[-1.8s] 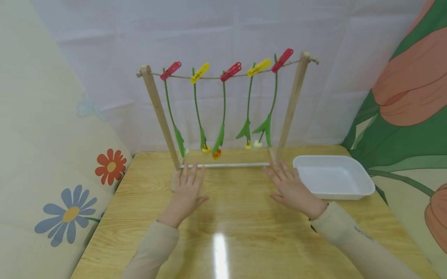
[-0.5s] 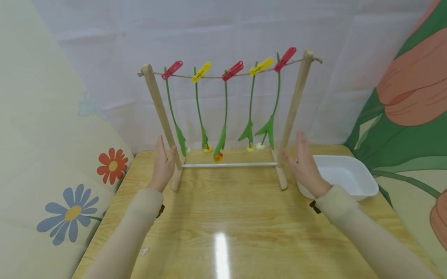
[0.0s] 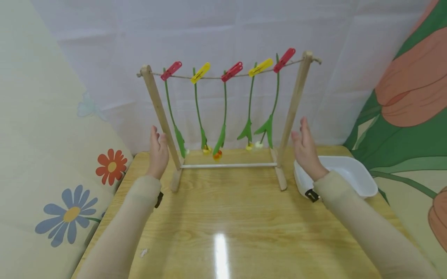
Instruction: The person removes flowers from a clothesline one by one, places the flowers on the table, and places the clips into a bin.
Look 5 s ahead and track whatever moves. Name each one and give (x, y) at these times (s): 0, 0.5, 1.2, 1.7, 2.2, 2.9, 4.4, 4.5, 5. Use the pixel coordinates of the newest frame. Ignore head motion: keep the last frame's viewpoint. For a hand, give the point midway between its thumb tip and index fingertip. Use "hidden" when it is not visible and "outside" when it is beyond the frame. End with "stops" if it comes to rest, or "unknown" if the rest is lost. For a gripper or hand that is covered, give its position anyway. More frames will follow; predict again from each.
left hand: (157, 128) (155, 121) (158, 112) (160, 112) (164, 114) stops
right hand: (303, 123) (303, 113) (303, 99) (295, 101) stops

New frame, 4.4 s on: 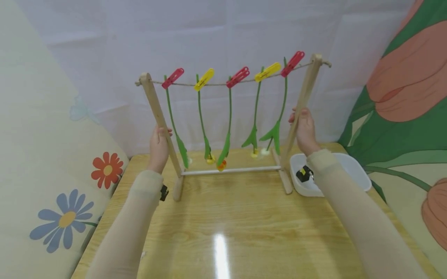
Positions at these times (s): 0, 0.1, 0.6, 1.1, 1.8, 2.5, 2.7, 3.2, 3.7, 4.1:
left hand: (165, 125) (165, 125) (166, 124) (157, 123) (157, 134) (164, 131) (168, 127) (169, 117) (172, 116) (173, 116)
right hand: (302, 107) (302, 107) (302, 107) (307, 110) (314, 113) (303, 97) (295, 92) (268, 76) (243, 73) (223, 73)

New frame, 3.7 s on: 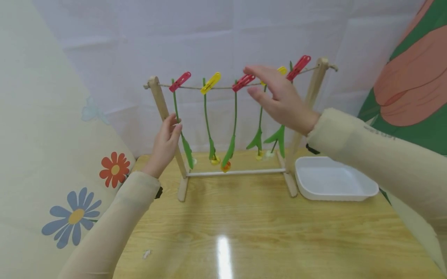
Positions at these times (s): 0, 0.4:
right hand: (249, 77) (229, 76)

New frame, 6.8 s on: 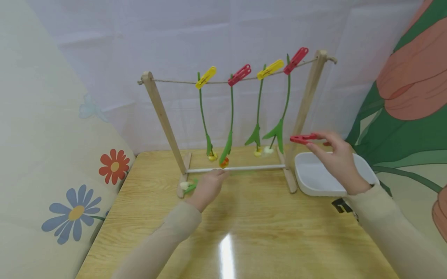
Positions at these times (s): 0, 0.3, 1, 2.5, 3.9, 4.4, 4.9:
red clothespin: (304, 139) (308, 143) (316, 150) (312, 163) (308, 176) (309, 180) (310, 182)
white tulip: (213, 179) (216, 182) (223, 186) (223, 189) (222, 189) stops
left hand: (227, 176) (231, 181) (238, 187) (245, 192) (242, 197) (242, 198) (242, 191)
right hand: (313, 140) (317, 144) (324, 151) (317, 165) (315, 178) (320, 183) (320, 180)

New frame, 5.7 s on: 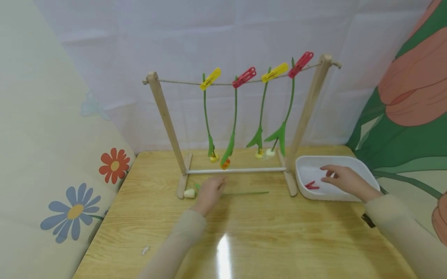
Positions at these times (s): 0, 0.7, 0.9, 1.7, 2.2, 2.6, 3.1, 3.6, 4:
left hand: (228, 182) (218, 173) (215, 170) (209, 155) (206, 141) (206, 130) (207, 120) (206, 114) (208, 114)
right hand: (324, 177) (322, 172) (321, 170) (311, 159) (299, 149) (287, 140) (268, 126) (259, 99) (246, 82)

